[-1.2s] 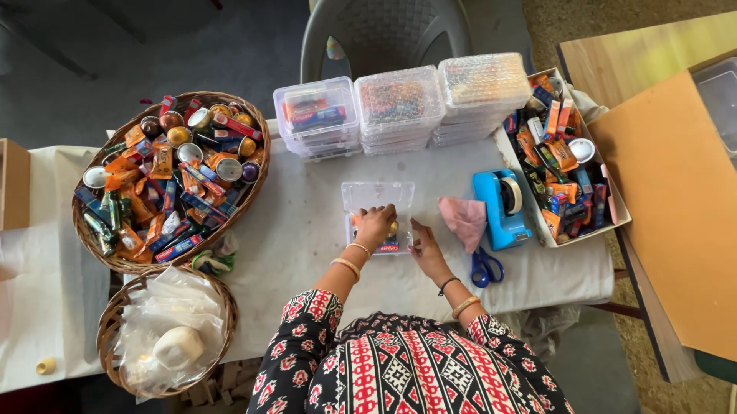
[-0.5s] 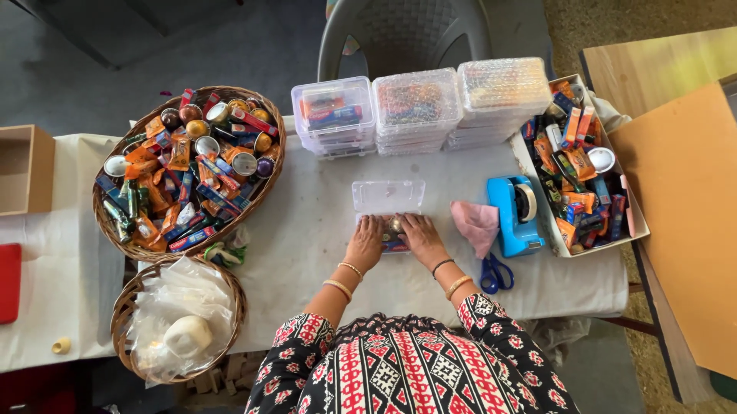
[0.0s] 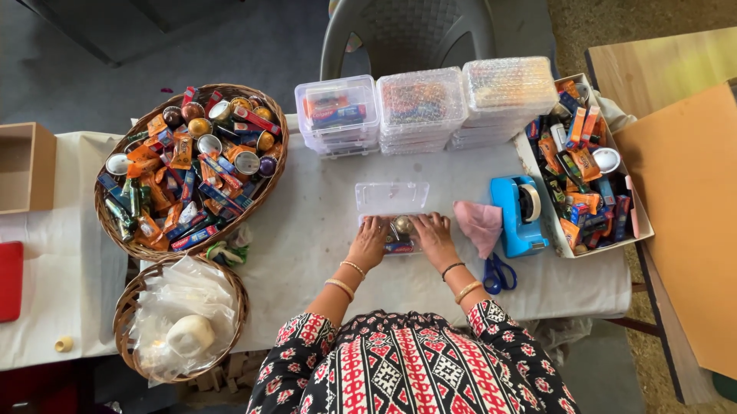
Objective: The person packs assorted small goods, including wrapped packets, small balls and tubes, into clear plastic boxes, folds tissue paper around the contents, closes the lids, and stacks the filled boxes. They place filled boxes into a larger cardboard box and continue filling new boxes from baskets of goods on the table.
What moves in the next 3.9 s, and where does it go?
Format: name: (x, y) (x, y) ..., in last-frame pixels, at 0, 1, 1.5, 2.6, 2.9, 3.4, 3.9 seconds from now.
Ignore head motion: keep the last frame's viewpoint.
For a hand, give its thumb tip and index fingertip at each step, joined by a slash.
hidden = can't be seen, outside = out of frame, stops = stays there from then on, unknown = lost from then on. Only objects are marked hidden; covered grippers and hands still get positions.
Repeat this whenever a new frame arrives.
left hand: (385, 250)/(388, 218) (369, 206)/(357, 180) (373, 267)/(381, 247) (371, 263)/(380, 251) (374, 262)/(379, 254) (374, 263)/(380, 256) (370, 269)/(375, 252)
right hand: (412, 236)/(408, 215) (422, 239)/(422, 225) (433, 244)/(432, 237) (409, 262)/(411, 246) (410, 261)/(411, 251) stops

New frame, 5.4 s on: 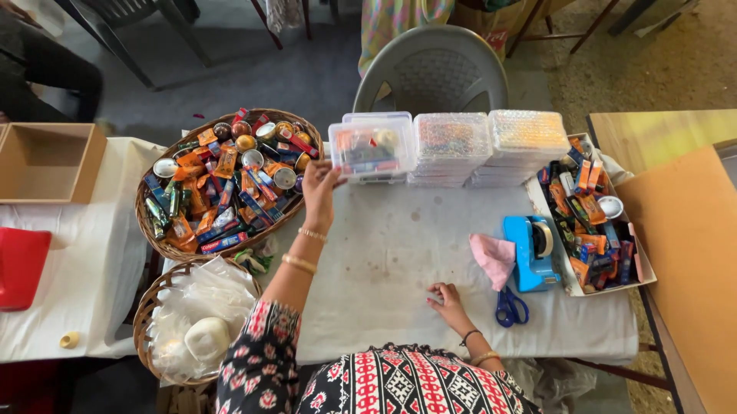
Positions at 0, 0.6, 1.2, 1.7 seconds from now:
clear plastic box with hinged lid: (371, 149) (380, 129) stops
left hand: (338, 169)/(332, 165) (349, 137)/(344, 137) (345, 149)/(336, 142) (334, 335)/(339, 316)

